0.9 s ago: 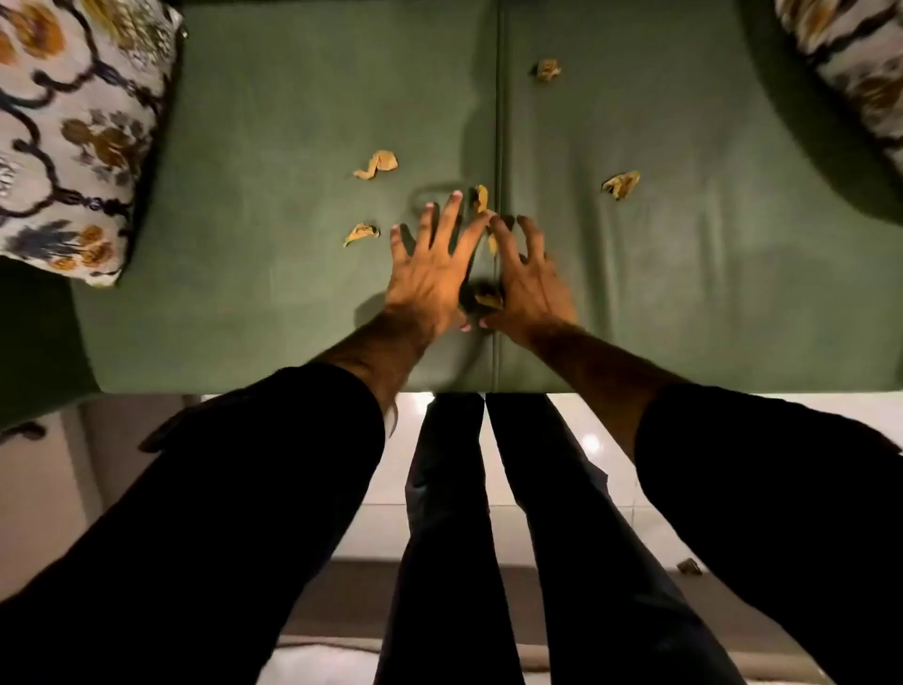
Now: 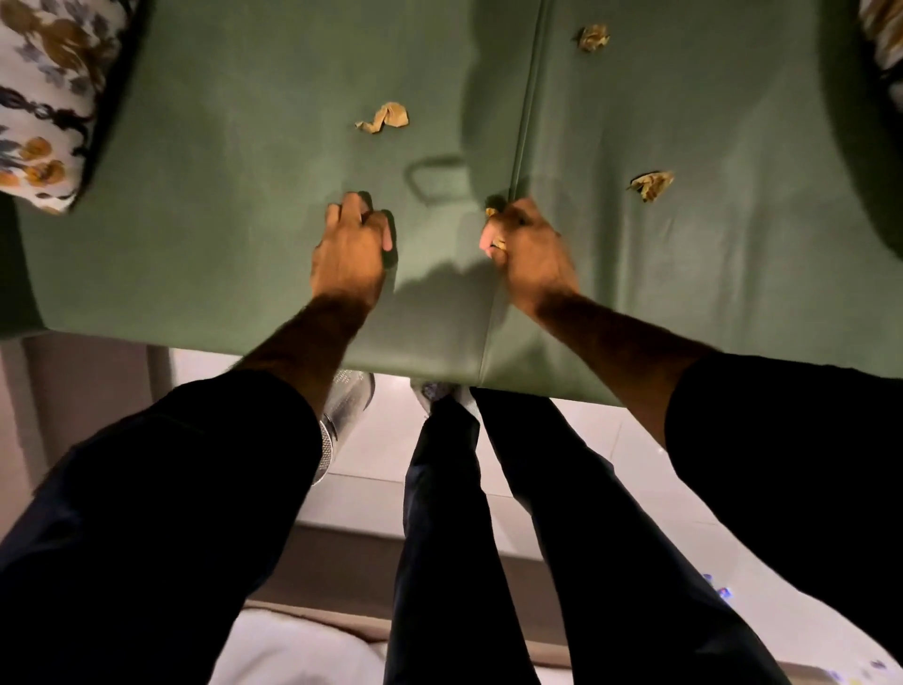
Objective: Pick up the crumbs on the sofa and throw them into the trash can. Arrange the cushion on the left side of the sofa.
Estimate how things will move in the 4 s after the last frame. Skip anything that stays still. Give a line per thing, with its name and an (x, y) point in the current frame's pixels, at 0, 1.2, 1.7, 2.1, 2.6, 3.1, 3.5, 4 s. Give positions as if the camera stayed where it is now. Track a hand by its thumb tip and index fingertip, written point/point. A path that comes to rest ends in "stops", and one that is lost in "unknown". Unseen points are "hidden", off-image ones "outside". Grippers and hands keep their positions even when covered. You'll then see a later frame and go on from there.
curled tan crumb: (385, 117) (385, 117) (385, 117) (408, 120) hidden hidden hidden hidden
round crumpled brown crumb: (593, 38) (593, 38) (593, 38) (593, 38) (590, 37) (404, 320) (275, 451) hidden
left hand: (364, 243)/(378, 241) (254, 482)/(246, 465) (340, 338)/(357, 315) (397, 127)/(405, 86) (403, 184)/(423, 176) (349, 411)/(365, 397) (278, 461)/(245, 435) (186, 479)/(169, 450)
right hand: (497, 243)/(492, 249) (290, 484)/(270, 462) (456, 322)/(440, 291) (627, 183)/(643, 135) (587, 72)/(584, 12) (395, 325)/(385, 319) (276, 461)/(266, 445) (259, 375)/(234, 351)

